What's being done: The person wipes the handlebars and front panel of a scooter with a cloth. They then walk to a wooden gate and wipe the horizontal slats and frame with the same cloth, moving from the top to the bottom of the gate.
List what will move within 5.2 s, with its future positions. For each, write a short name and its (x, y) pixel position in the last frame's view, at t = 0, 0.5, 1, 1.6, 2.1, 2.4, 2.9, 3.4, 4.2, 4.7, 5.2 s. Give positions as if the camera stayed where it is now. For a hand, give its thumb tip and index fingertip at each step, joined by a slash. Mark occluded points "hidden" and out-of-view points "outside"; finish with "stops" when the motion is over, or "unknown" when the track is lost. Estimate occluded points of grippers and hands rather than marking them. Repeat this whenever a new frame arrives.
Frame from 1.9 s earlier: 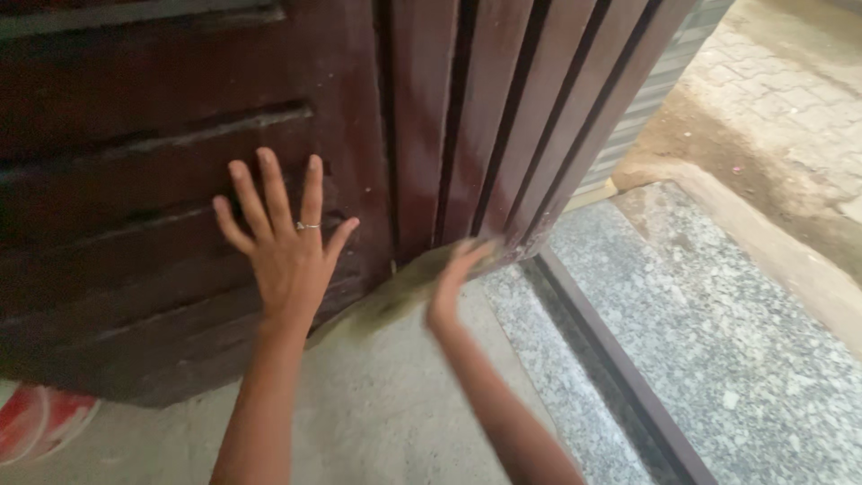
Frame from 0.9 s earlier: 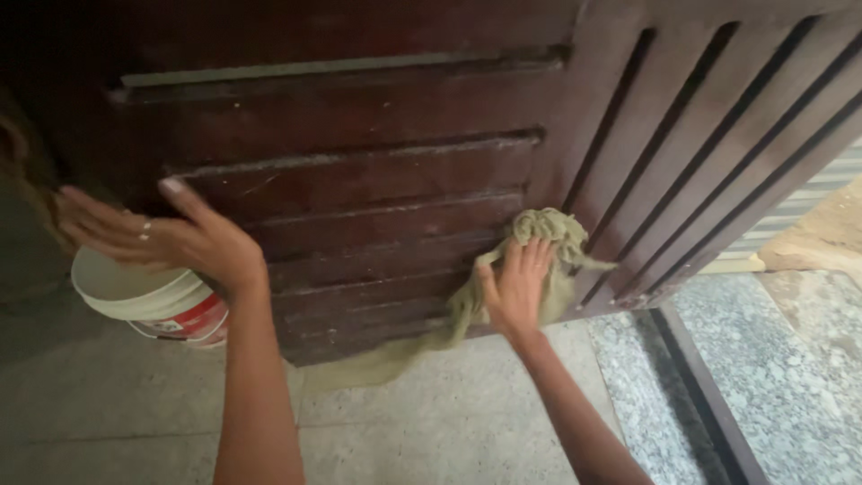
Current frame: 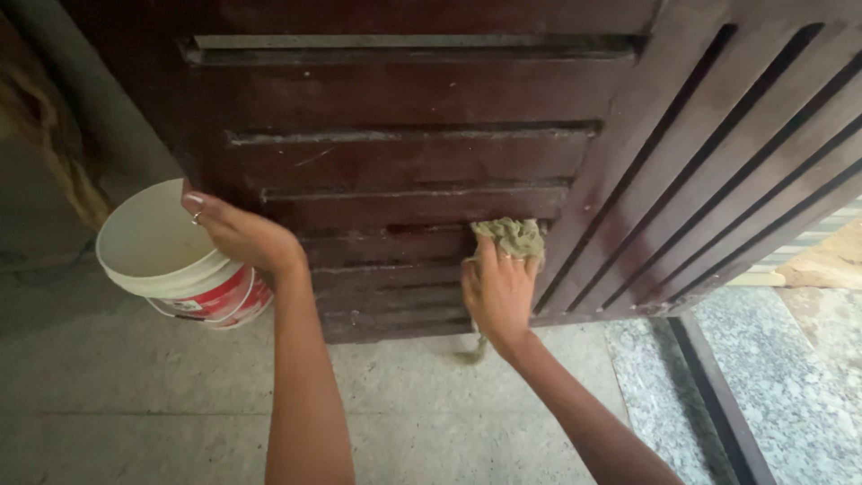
olive green cloth: (506, 245) (512, 256) (423, 267) (510, 240) (387, 231) (491, 237) (317, 227) (473, 237) (392, 260) (483, 267) (356, 267)
left hand: (194, 198)/(184, 188) (225, 197)/(186, 185) (221, 204)/(186, 192) (262, 171)/(200, 170) (266, 172)/(203, 159) (264, 177)/(203, 163) (260, 183)/(204, 166) (265, 182)/(206, 177) (262, 190)/(219, 192) (262, 209)/(216, 207) (261, 202)/(224, 203)
right hand: (471, 265)/(484, 232) (503, 259)/(518, 240) (428, 283)/(414, 261) (498, 250)/(494, 249) (395, 276)/(385, 253) (489, 258)/(482, 234) (320, 266)/(317, 256) (471, 256)/(468, 247) (399, 300)/(383, 282) (468, 286)/(461, 278) (344, 303)/(332, 285)

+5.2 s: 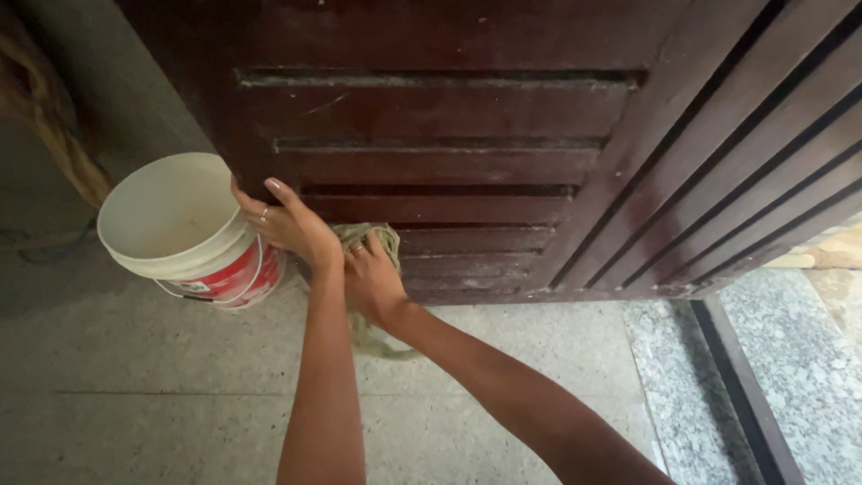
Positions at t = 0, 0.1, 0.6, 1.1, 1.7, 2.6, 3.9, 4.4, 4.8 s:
olive green cloth: (370, 249) (368, 246) (499, 260) (502, 278) (468, 285) (424, 294) (503, 295) (416, 290) (496, 303)
left hand: (270, 182)/(231, 183) (271, 179)/(232, 181) (266, 180)/(227, 178) (266, 183)/(227, 183) (266, 180)/(224, 179) (266, 189)/(227, 190) (268, 189)/(227, 190) (270, 188)/(229, 186) (296, 235)/(259, 241)
right hand: (358, 287)/(346, 268) (359, 283)/(345, 261) (498, 271)/(490, 263) (485, 292)/(487, 289) (471, 284)/(466, 275) (447, 284)/(437, 278) (499, 325)/(495, 313) (424, 314)/(417, 303) (494, 317)/(492, 308)

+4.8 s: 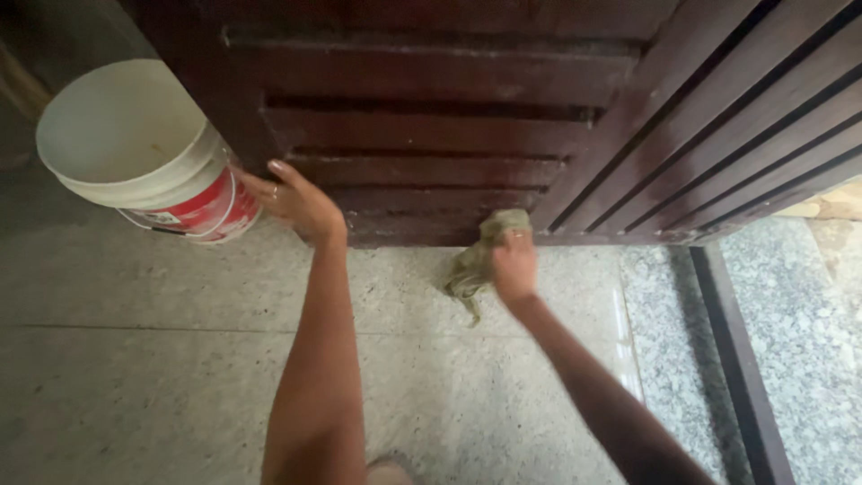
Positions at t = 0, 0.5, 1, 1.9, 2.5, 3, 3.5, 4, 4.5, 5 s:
olive green cloth: (492, 242) (430, 241) (429, 246) (485, 251) (436, 260) (440, 255) (487, 265) (610, 139) (534, 226) (537, 221)
left hand: (268, 157)/(226, 163) (273, 166)/(225, 174) (275, 170)/(229, 170) (282, 168)/(230, 177) (283, 173)/(232, 183) (282, 169)/(236, 177) (282, 173)/(234, 179) (280, 172)/(232, 181) (291, 178)/(245, 189) (288, 183)/(242, 202)
right hand: (489, 256)/(487, 247) (431, 253)/(419, 245) (401, 266)/(403, 266) (487, 274)/(477, 264) (443, 265)/(433, 259) (417, 269)/(422, 267) (511, 275)/(502, 259) (557, 142)/(612, 96) (512, 238)/(528, 199) (526, 229)/(554, 195)

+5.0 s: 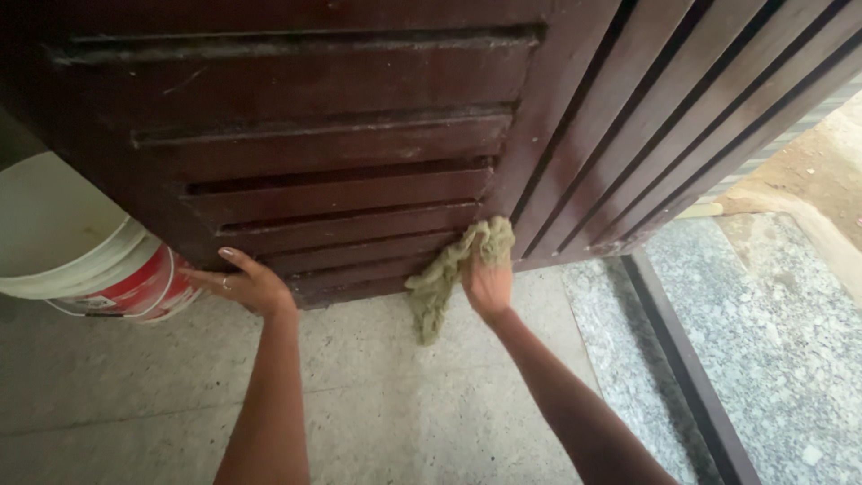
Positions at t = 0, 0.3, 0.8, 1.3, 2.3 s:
olive green cloth: (471, 252) (449, 294) (460, 270) (488, 245) (575, 228)
left hand: (224, 248)/(178, 273) (226, 245)/(187, 256) (228, 247)/(189, 262) (226, 251)/(183, 258) outside
right hand: (463, 260)/(483, 226) (460, 309)/(463, 270) (453, 282)/(458, 245) (474, 263)/(496, 223) (588, 277)/(584, 218)

